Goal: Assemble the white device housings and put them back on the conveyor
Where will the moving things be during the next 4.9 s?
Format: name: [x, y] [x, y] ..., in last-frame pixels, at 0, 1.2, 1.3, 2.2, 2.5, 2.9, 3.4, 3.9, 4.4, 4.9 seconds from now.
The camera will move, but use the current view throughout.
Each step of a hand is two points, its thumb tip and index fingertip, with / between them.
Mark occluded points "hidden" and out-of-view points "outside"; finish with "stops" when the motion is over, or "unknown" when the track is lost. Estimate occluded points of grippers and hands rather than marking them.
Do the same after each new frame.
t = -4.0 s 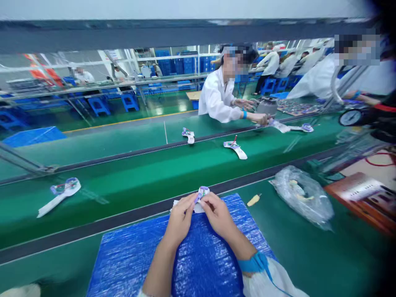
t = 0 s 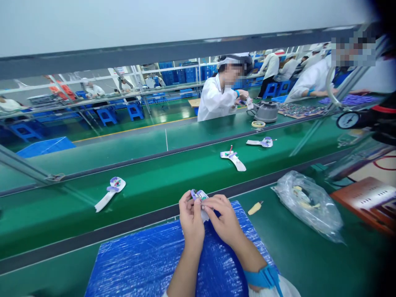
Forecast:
white device housing with purple insert: [201, 204] [207, 206] [204, 206] [206, 212] [211, 212] [215, 213] [215, 215] [167, 194] [119, 189] [119, 189]
white device housing with purple insert: [233, 158] [233, 158] [233, 158] [233, 158] [233, 158] [233, 158] [233, 158] [233, 158] [166, 170] [200, 200]
left hand: [197, 198]/[190, 192] [197, 204]/[195, 195] [197, 203]/[197, 196] [198, 205]/[202, 198] [201, 207]/[205, 199] [202, 206]/[204, 198] [200, 205]/[202, 196] [156, 182]/[153, 175] [173, 175]/[168, 165] [204, 210]/[192, 190]
right hand: [206, 207]/[201, 207] [202, 205]/[200, 213] [202, 205]/[200, 211] [205, 208]/[203, 213] [207, 206]/[205, 214] [207, 205]/[203, 212] [206, 205]/[204, 209] [217, 194]/[212, 193] [219, 191]/[214, 192] [209, 200]/[203, 198]

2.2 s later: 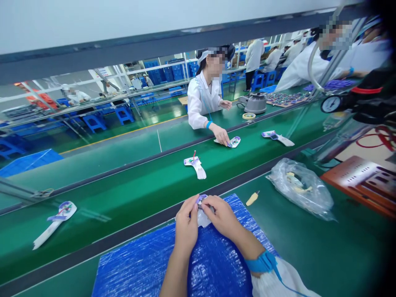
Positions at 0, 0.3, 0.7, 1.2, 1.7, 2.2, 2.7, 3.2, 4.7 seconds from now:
white device housing with purple insert: [203, 211] [207, 211] [211, 211] [212, 213] [163, 198] [109, 200] stops
white device housing with purple insert: [196, 165] [196, 165] [196, 165] [196, 165] [196, 165] [161, 171] [197, 202] [209, 201] [206, 205]
left hand: [197, 203]/[200, 196] [200, 205]/[203, 197] [200, 204]/[202, 196] [198, 204]/[200, 194] [152, 187]/[147, 180] [169, 177]/[162, 167] [203, 208]/[189, 190] [199, 205]/[191, 193] [199, 204]/[200, 192]
right hand: [203, 206]/[202, 211] [205, 204]/[205, 211] [205, 203]/[202, 210] [205, 203]/[203, 207] [215, 191]/[210, 190] [216, 187]/[211, 189] [207, 197]/[201, 196] [209, 194]/[206, 197] [206, 203]/[202, 206]

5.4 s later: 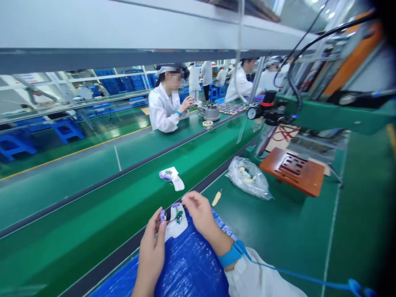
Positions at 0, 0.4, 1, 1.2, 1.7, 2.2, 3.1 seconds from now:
white device housing with purple insert: [175, 221] [173, 222] [174, 220] [174, 220] [174, 221] [172, 220] [57, 236]
left hand: [164, 220]/[160, 209] [165, 219]/[159, 208] [167, 222]/[167, 207] [167, 222]/[168, 207] [167, 223]/[169, 207] [166, 225]/[169, 211] [57, 233]/[41, 233]
right hand: [188, 195]/[186, 198] [175, 212]/[172, 214] [172, 219]/[171, 224] [173, 220]/[172, 226] [173, 220]/[173, 226] [171, 220]/[171, 228] [173, 212]/[171, 214]

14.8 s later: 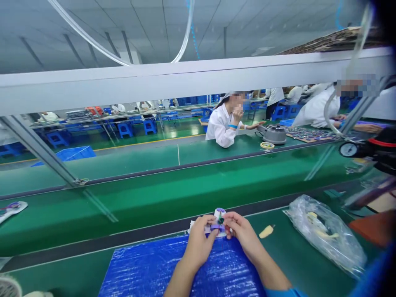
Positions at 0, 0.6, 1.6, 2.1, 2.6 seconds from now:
white device housing with purple insert: [217, 223] [209, 216] [217, 217] [218, 216] [220, 215]
left hand: [216, 229]/[217, 220] [207, 221]/[210, 222] [211, 222]/[215, 212] [211, 223]/[215, 212] [207, 214]/[208, 205]

